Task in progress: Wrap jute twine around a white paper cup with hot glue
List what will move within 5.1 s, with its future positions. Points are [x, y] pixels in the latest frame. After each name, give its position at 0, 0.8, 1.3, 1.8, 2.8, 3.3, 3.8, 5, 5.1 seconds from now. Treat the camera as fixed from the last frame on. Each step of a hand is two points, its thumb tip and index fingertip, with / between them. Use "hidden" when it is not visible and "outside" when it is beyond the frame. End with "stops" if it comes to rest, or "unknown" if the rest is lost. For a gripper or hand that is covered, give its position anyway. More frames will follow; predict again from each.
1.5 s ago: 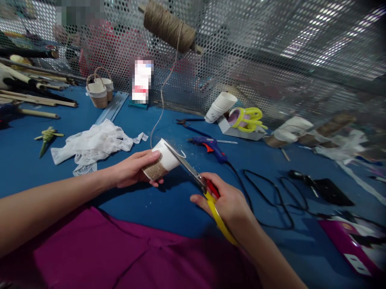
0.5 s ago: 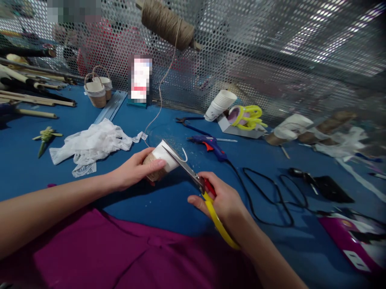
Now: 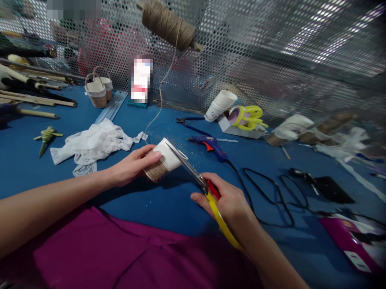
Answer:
left hand: [163, 154]/[166, 154] [165, 160]/[167, 157] [165, 158]/[166, 155] [168, 163]/[167, 157] [167, 162]/[165, 153] [168, 157]/[167, 160] [168, 160]/[166, 162] [168, 160]/[166, 155] [168, 161]/[167, 155]
right hand: [190, 190]/[196, 182] [185, 196]/[195, 181] [186, 192]/[194, 183] [183, 197]/[192, 180] [185, 195]/[194, 184] [185, 200]/[195, 179] [185, 195]/[194, 182] [183, 198]/[194, 182] [183, 198]/[194, 180]

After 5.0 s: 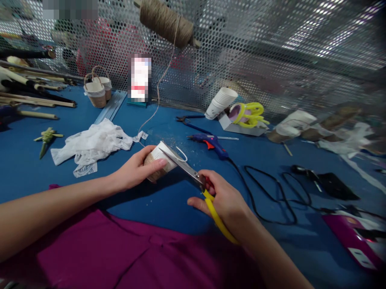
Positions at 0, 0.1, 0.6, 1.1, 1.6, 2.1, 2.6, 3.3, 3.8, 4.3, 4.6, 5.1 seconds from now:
left hand: [168, 159]/[166, 153] [168, 160]/[167, 154] [168, 162]/[165, 152] [164, 155]/[167, 154] [167, 161]/[164, 150] [166, 160]/[163, 149] [169, 167]/[164, 152] [165, 159]/[166, 154] [169, 167]/[165, 156] [168, 166]/[164, 154] [169, 168]/[165, 153] [172, 171]/[165, 153]

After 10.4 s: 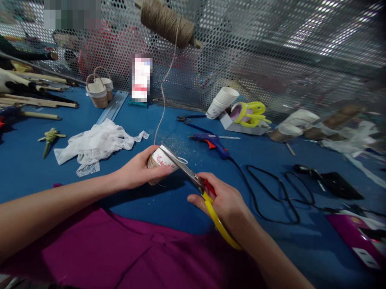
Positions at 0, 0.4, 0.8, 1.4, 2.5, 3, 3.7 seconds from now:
red and yellow scissors: [201, 187] [203, 187] [201, 184] [203, 186] [202, 189] [202, 190] [212, 171]
left hand: [175, 169]/[169, 156] [170, 163]/[170, 151] [173, 168]/[173, 154] [171, 168]/[168, 148] [173, 173]/[171, 156] [172, 172]/[169, 152] [165, 159]/[168, 152]
right hand: [186, 193]/[194, 183] [188, 190]/[195, 182] [183, 195]/[195, 177] [186, 191]/[195, 184] [185, 196]/[194, 187] [186, 194]/[194, 187] [201, 178]/[206, 168]

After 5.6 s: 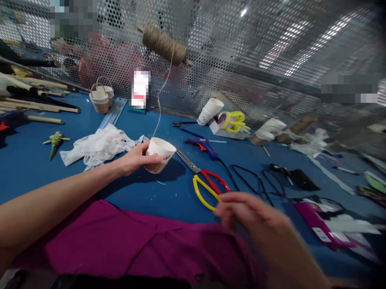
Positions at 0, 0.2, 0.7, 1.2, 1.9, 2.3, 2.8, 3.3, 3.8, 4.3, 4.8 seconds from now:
twine-wrapped white paper cup: [160, 155] [156, 150] [155, 152] [166, 160] [166, 167] [165, 168] [179, 165] [181, 183] [178, 168] [178, 164] [184, 163]
jute twine strand: [159, 104] [159, 104] [159, 104] [159, 104] [159, 104] [159, 104] [171, 113] [177, 115] [172, 111] stops
left hand: [163, 157]/[166, 147] [162, 151]/[163, 144] [161, 151]/[162, 144] [171, 176]/[170, 151] [174, 171]/[173, 161] [170, 159]/[173, 163] [164, 150]/[165, 147] [165, 181]/[167, 178] [167, 173]/[166, 170] [168, 170]/[169, 167] [165, 157]/[164, 155]
right hand: [233, 225]/[226, 211] [190, 198]/[186, 193] [170, 185]/[171, 191] [229, 223]/[224, 212] [183, 160]/[177, 166] [180, 164]/[177, 169] [194, 156]/[193, 163] [184, 160]/[180, 160] [200, 174]/[198, 172] [185, 172]/[183, 155] [186, 176]/[187, 155]

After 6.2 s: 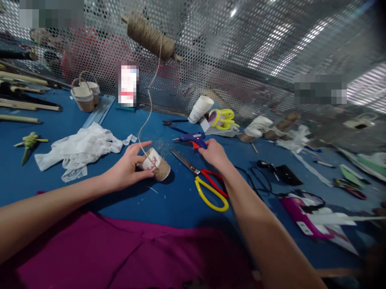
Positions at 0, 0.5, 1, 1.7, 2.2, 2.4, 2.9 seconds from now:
blue hot glue gun: [195, 141] [212, 153] [196, 173] [194, 176] stops
left hand: [154, 174]/[149, 172] [155, 174]/[156, 171] stops
right hand: [197, 147]/[201, 142] [194, 165]/[191, 166] [202, 179]/[185, 180] [200, 186]/[180, 183] [196, 184]/[181, 184] unknown

